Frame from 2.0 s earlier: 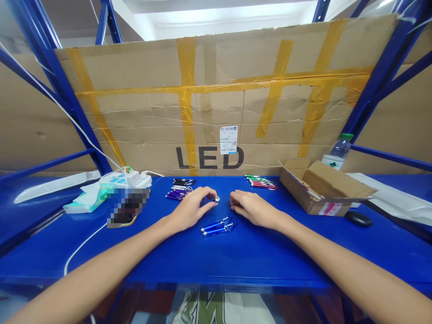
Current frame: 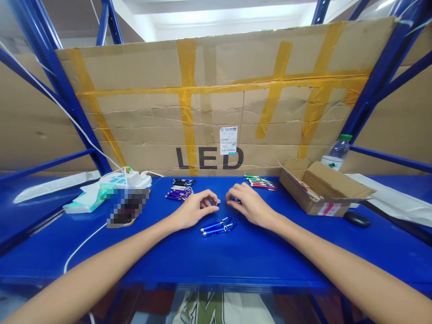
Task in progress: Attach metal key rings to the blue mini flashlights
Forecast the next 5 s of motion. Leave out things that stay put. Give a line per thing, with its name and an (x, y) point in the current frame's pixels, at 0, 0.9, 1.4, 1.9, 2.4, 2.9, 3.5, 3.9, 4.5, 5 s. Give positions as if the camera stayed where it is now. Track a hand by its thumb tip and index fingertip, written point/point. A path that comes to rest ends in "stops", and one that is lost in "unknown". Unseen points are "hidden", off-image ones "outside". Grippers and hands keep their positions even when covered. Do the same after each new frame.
small end cap with metal key ring: hidden hidden hidden (225, 194) (222, 198) (221, 202) (222, 206) (219, 197) (221, 202) (222, 204)
blue carabiner clip: hidden hidden (238, 202) (238, 202) hidden hidden hidden hidden (223, 198) (222, 198)
left hand: (221, 209)/(217, 204) (220, 208)/(219, 205) (217, 204)/(219, 200) (216, 197)/(220, 197) (219, 194)/(216, 209) (220, 199)/(216, 211) (216, 206)/(219, 209) (216, 197)/(216, 201) (220, 204)/(218, 202) (222, 206)/(219, 203)
right hand: (228, 200)/(228, 203) (224, 204)/(223, 207) (241, 195)/(234, 196) (228, 192)/(226, 194) (226, 198)/(225, 201) (226, 205)/(221, 207) (222, 204)/(226, 209) (239, 203)/(240, 203) (224, 202)/(219, 199) (225, 203)/(220, 204)

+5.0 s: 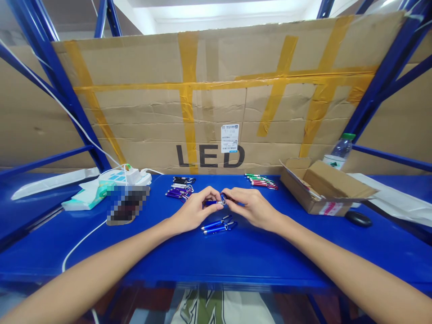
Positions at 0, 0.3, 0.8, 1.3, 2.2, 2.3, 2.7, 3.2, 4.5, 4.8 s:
blue mini flashlight: (212, 202) (211, 203) (210, 197) (212, 211) stops
bunch of blue mini flashlights: (215, 227) (215, 227) (215, 227) (215, 227) (214, 214) stops
blue carabiner clip: (223, 196) (224, 197) (223, 197) (226, 208) (227, 212) (227, 211) hidden hidden hidden hidden
left hand: (223, 205)/(221, 202) (224, 204)/(220, 202) (220, 200)/(218, 196) (220, 210)/(215, 210) (218, 219)/(216, 208) (217, 217)/(215, 208) (218, 218)/(217, 208) (219, 218)/(219, 210) (220, 223)/(223, 208) (222, 223)/(225, 209)
right hand: (226, 202)/(221, 203) (228, 202)/(220, 198) (227, 202)/(219, 199) (232, 201)/(225, 205) (224, 223)/(223, 207) (225, 221)/(224, 208) (226, 212)/(228, 212) (232, 213)/(233, 215) (230, 211)/(230, 213) (231, 208)/(232, 212)

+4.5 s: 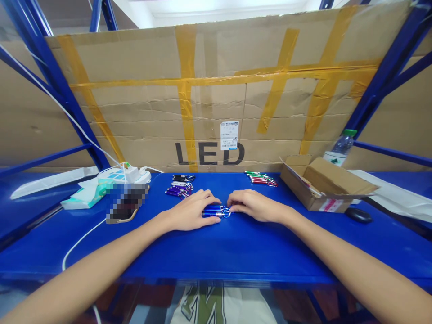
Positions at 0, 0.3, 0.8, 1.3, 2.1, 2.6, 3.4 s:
blue mini flashlight: (213, 207) (213, 208) (213, 208) (185, 207) hidden hidden hidden
bunch of blue mini flashlights: (215, 212) (214, 213) (215, 213) (188, 212) (178, 196) (180, 196) (175, 196)
bunch of red mini flashlights: (262, 181) (262, 181) (262, 181) (262, 181) (265, 180) (263, 180) (241, 198)
left hand: (220, 220)/(222, 206) (222, 220)/(224, 207) (220, 218)/(220, 210) (183, 215)/(187, 208) (175, 202)/(184, 186) (177, 201)/(185, 185) (224, 213)/(224, 194)
right hand: (229, 209)/(230, 210) (231, 206)/(232, 209) (243, 186)/(241, 189) (243, 190)/(244, 192) (262, 176)/(261, 174) (260, 182)/(258, 180) (237, 201)/(233, 197)

